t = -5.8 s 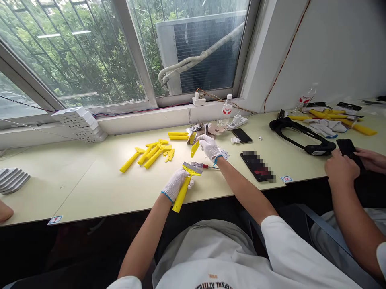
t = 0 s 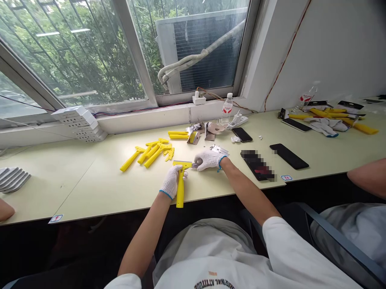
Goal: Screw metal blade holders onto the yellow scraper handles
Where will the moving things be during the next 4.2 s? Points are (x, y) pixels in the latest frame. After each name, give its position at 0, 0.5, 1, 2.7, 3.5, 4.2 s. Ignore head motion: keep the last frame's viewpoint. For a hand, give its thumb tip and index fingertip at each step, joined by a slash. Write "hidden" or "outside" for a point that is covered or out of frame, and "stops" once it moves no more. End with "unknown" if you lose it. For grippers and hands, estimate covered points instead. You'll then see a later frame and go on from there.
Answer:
yellow scraper handle: (180, 185) (180, 185) (179, 180) (177, 176) (178, 177) (180, 179)
metal scraper blade: (182, 161) (182, 161) (172, 155) hidden hidden hidden
small yellow clamp plate: (183, 165) (182, 164) (172, 158) hidden (198, 179) (198, 176)
red-handled screwdriver: (197, 165) (200, 141) (217, 136) (212, 143) (207, 155) (207, 154)
left hand: (183, 166)/(181, 167) (181, 165)/(182, 163) (174, 160)/(171, 159) (191, 176)/(195, 174) (194, 178)/(199, 177) (193, 178)/(201, 171)
right hand: (194, 156)/(197, 156) (199, 147)/(199, 146) (224, 132)/(226, 144) (222, 128)/(222, 133) (209, 133)/(207, 139) (210, 135)/(212, 142)

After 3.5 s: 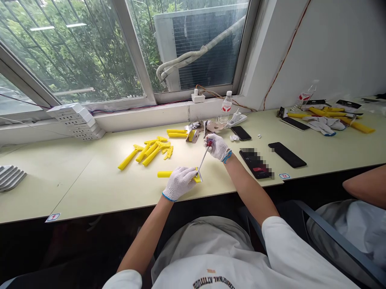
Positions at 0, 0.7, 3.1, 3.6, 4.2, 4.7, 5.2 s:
small yellow clamp plate: (197, 177) (197, 174) (194, 172) stops
red-handled screwdriver: (206, 153) (205, 152) hidden hidden (197, 151) stops
left hand: (193, 177)/(198, 175) (191, 177)/(200, 170) (191, 174)/(194, 170) (190, 173)/(194, 168) (192, 174)/(196, 172) (192, 173)/(195, 171) (191, 170)/(195, 168)

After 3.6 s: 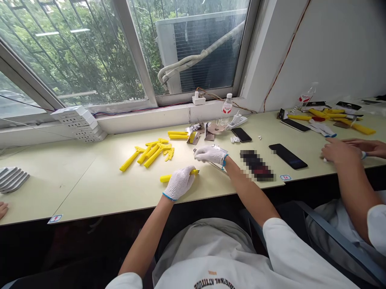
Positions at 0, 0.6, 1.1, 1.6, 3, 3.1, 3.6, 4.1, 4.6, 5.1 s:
left hand: (191, 174)/(195, 170) (194, 176)/(197, 173) (193, 174)/(196, 173) (192, 172)/(196, 169) (188, 171)/(190, 159) (189, 171)/(190, 160) (188, 170)/(188, 163) (186, 170)/(191, 160) (188, 171)/(193, 166) (187, 171)/(188, 168)

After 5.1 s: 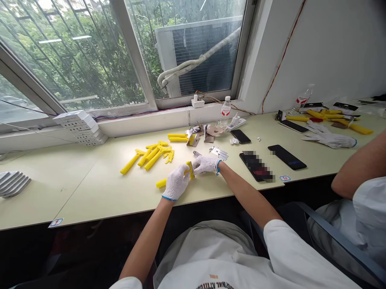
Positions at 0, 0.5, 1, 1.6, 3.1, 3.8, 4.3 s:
right hand: (219, 154)/(235, 159) (201, 154)/(217, 160) (191, 168)/(194, 168) (190, 174)/(192, 172) (190, 168)/(200, 175) (190, 173)/(199, 176) (191, 174)/(193, 172)

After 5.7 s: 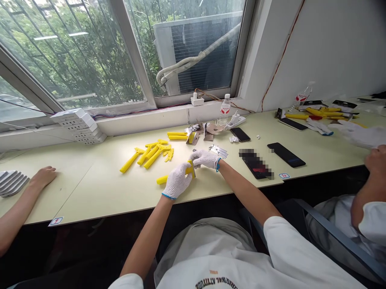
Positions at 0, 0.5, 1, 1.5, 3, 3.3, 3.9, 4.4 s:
left hand: (188, 173)/(189, 167) (189, 174)/(195, 170) (190, 175)/(195, 169) (190, 175)/(195, 170) (191, 175)/(196, 171) (190, 175)/(195, 171) (191, 175)/(193, 168) (191, 175)/(191, 168)
right hand: (191, 164)/(197, 169) (192, 163)/(196, 167) (191, 162)/(190, 163) (192, 162)/(201, 165) (322, 138)/(335, 139) (297, 145)/(316, 154) (331, 153)/(339, 158) (316, 144)/(329, 151)

